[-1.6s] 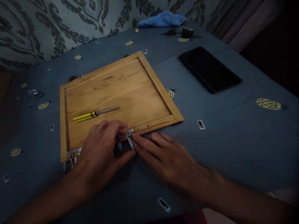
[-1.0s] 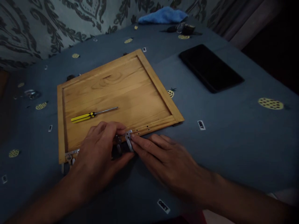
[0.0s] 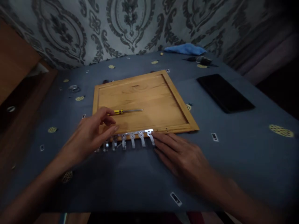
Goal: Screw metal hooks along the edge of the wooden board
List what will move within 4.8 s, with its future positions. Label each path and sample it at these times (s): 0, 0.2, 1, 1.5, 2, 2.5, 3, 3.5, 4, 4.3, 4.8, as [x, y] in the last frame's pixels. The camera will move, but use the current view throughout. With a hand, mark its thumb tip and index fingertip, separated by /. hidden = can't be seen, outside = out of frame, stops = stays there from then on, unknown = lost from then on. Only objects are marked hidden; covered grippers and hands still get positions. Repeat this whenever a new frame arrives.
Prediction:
left hand: [119, 125]/[117, 117] [102, 121]/[100, 117] [97, 121]/[94, 117] [94, 121]/[91, 117] [95, 121]/[91, 117] [93, 120]/[89, 115] [73, 108]/[71, 106] [74, 98]/[70, 94] [73, 98]/[69, 95] [73, 97]/[69, 94] [89, 101]/[88, 103]

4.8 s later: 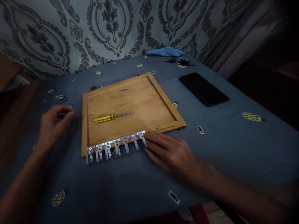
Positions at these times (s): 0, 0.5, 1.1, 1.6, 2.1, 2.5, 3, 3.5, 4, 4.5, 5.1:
small metal screw: [63, 114] hidden hidden hidden hidden hidden hidden hidden hidden [140, 133] [140, 135]
left hand: [75, 110]/[75, 112] [139, 124]/[139, 128] [143, 147]/[141, 128] [142, 145]/[142, 125] [144, 146]/[140, 126] [145, 146]/[139, 130] [144, 145]/[139, 131] [145, 146]/[141, 130] [144, 146]/[139, 131] stops
right hand: [147, 146]/[142, 144] [147, 146]/[143, 146] [148, 146]/[143, 144] [147, 147]/[143, 144] [153, 137]/[147, 138] [145, 128]/[139, 131] [137, 127]/[138, 130] [137, 123]/[139, 127] [142, 127]/[140, 127] [142, 132]/[138, 126] [141, 133]/[136, 131]

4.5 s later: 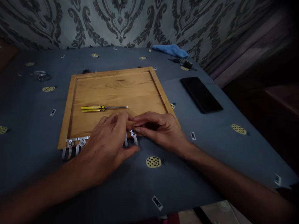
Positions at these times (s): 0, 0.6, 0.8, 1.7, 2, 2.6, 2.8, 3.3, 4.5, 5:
left hand: [134, 144]/[132, 127] [133, 145]/[131, 128] [133, 144]/[131, 128] [134, 144]/[132, 126] [135, 144]/[132, 126] [134, 144]/[135, 134] [135, 143]/[134, 135] [134, 143]/[132, 133] [134, 144]/[136, 133] [134, 134]/[130, 124]
right hand: [135, 129]/[131, 122] [133, 130]/[128, 127] [132, 130]/[128, 128] [145, 144]/[137, 137] [144, 144]/[134, 139] [143, 142]/[132, 140] [144, 143]/[132, 139] [144, 143]/[133, 138] stops

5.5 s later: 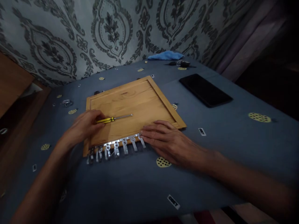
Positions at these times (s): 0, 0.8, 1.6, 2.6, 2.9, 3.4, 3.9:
yellow and black screwdriver: [113, 119] hidden [130, 120] [134, 116] [134, 115] [132, 116] [132, 118]

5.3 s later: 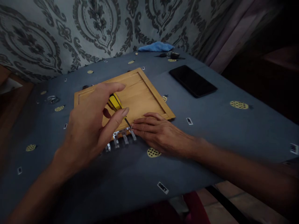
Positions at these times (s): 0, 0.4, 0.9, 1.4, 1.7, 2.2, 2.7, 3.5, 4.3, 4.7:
left hand: [124, 108]/[129, 89] [122, 111]/[125, 87] [122, 111]/[126, 88] [124, 110]/[127, 89] [122, 111]/[125, 87] [123, 110]/[126, 86] [124, 111]/[125, 88] [126, 112]/[131, 94] [126, 114]/[129, 86] [131, 108]/[129, 89]

